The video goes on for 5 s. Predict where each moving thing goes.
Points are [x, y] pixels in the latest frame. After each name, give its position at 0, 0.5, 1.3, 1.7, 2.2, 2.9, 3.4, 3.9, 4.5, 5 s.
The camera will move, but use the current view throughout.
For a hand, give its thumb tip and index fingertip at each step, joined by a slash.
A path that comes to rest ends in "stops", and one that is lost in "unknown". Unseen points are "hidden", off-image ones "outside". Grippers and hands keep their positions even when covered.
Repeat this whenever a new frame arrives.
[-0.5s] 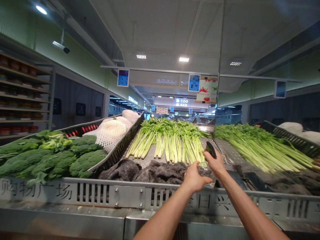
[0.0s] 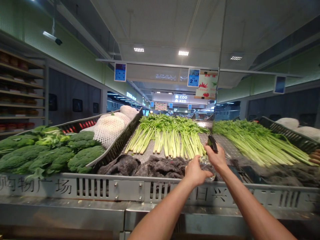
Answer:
clear spray bottle with black trigger head: [209, 165] [207, 164] [206, 167] [205, 166] [201, 165] [195, 159] [188, 155] [182, 156] [173, 155] [168, 155]
left hand: [214, 176]/[200, 156] [211, 174]/[198, 155] [211, 178]/[198, 159] [209, 176]/[196, 158] [206, 174]/[194, 156] [199, 167]/[188, 151] [192, 164]/[182, 148] [186, 165]/[176, 149] [176, 163]/[167, 148] [171, 163]/[163, 148]
right hand: [206, 146]/[205, 145] [205, 145]/[204, 144] [204, 148]/[203, 148] [203, 147]/[202, 148] [200, 146]/[199, 146] [193, 140]/[194, 143] [186, 138]/[187, 139] [180, 139]/[181, 141] [172, 138]/[172, 139] [167, 137]/[167, 139]

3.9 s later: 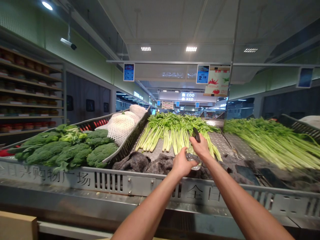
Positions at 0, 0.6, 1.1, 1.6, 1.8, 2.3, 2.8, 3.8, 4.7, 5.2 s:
clear spray bottle with black trigger head: [194, 155] [184, 153] [179, 153] [172, 154] [168, 155] [170, 154] [180, 153] [201, 154] [217, 162] [223, 164]
left hand: [198, 163]/[187, 148] [187, 162]/[178, 146] [182, 161]/[173, 146] [174, 162]/[166, 146] [171, 163]/[163, 148] [173, 163]/[165, 147] [183, 161]/[174, 145] [204, 164]/[193, 146] [221, 173]/[207, 152] [227, 176]/[215, 155]
right hand: [192, 137]/[192, 139] [183, 136]/[182, 137] [178, 135]/[178, 137] [169, 136]/[169, 136] [166, 137]/[166, 138] [167, 137]/[167, 137] [178, 135]/[178, 137] [198, 136]/[198, 137] [213, 143]/[212, 144] [220, 145]/[220, 144]

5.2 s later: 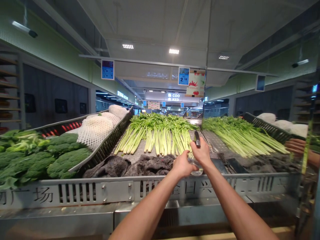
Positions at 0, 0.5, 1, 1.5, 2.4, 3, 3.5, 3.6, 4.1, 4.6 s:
clear spray bottle with black trigger head: [196, 159] [198, 160] [200, 163] [198, 159] [191, 156] [182, 155] [172, 156] [171, 156] [165, 157] [159, 155]
left hand: [199, 170]/[190, 152] [200, 171]/[192, 152] [203, 174]/[194, 156] [202, 168]/[192, 150] [194, 164]/[185, 148] [185, 163]/[177, 147] [175, 163]/[167, 148] [173, 164]/[165, 149] [166, 165]/[159, 149] [161, 164]/[154, 148]
right hand: [193, 142]/[194, 141] [195, 143]/[196, 142] [198, 145]/[199, 146] [196, 141]/[196, 139] [189, 138]/[189, 139] [180, 137]/[181, 139] [170, 138]/[171, 139] [168, 139]/[169, 141] [162, 139]/[163, 141] [156, 138]/[157, 139]

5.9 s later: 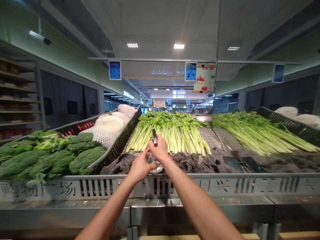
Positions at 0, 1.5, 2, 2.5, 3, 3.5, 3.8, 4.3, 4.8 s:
clear spray bottle with black trigger head: [154, 157] [150, 161] [151, 161] [149, 162] [149, 162] [150, 162] [150, 162] [151, 158] [151, 155]
right hand: [152, 142]/[153, 139] [152, 168]/[153, 159] [153, 171]/[153, 157] [153, 170]/[153, 157] [152, 170]/[152, 156] [152, 170]/[153, 156] [152, 170]/[153, 156] [155, 165]/[157, 153] [155, 164]/[157, 152]

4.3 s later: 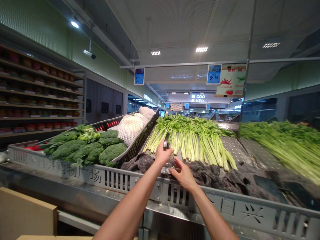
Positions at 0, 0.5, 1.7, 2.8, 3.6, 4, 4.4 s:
clear spray bottle with black trigger head: [167, 161] [167, 158] [179, 157] [191, 158] [200, 162] [204, 164] [212, 168]
left hand: [171, 150]/[170, 145] [171, 148]/[169, 143] [184, 148]/[182, 142] [195, 148]/[193, 142] [204, 151]/[201, 146] [208, 153]/[206, 147] [216, 157]/[213, 149]
right hand: [170, 169]/[173, 157] [171, 168]/[173, 156] [183, 166]/[186, 155] [195, 167]/[198, 156] [204, 171]/[206, 159] [209, 174]/[211, 161] [217, 178]/[219, 164]

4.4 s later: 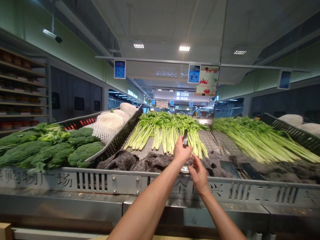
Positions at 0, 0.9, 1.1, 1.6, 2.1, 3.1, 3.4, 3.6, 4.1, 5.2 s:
clear spray bottle with black trigger head: [186, 158] [197, 164] [198, 165] [201, 169] [198, 165] [190, 158] [189, 158] [186, 158] [180, 156] [168, 155]
left hand: [189, 148]/[187, 141] [201, 154]/[198, 146] [202, 155]/[199, 147] [205, 158]/[203, 150] [203, 155]/[201, 147] [194, 148]/[192, 142] [191, 148]/[190, 141] [189, 147]/[188, 140] [183, 145]/[181, 139] [171, 144]/[169, 138]
right hand: [189, 166]/[192, 154] [200, 174]/[203, 161] [200, 175]/[204, 162] [203, 179]/[208, 166] [201, 175]/[206, 163] [193, 166]/[197, 154] [191, 166]/[194, 154] [189, 166]/[193, 153] [179, 165]/[186, 150] [167, 163]/[173, 149]

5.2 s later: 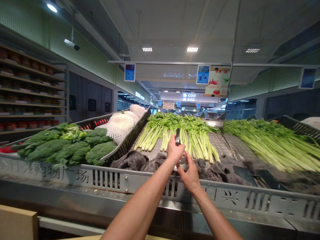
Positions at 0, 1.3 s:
clear spray bottle with black trigger head: [179, 157] [170, 154]
left hand: [182, 146]/[180, 140] [172, 144]/[171, 138]
right hand: [178, 165]/[184, 151] [169, 163]/[175, 149]

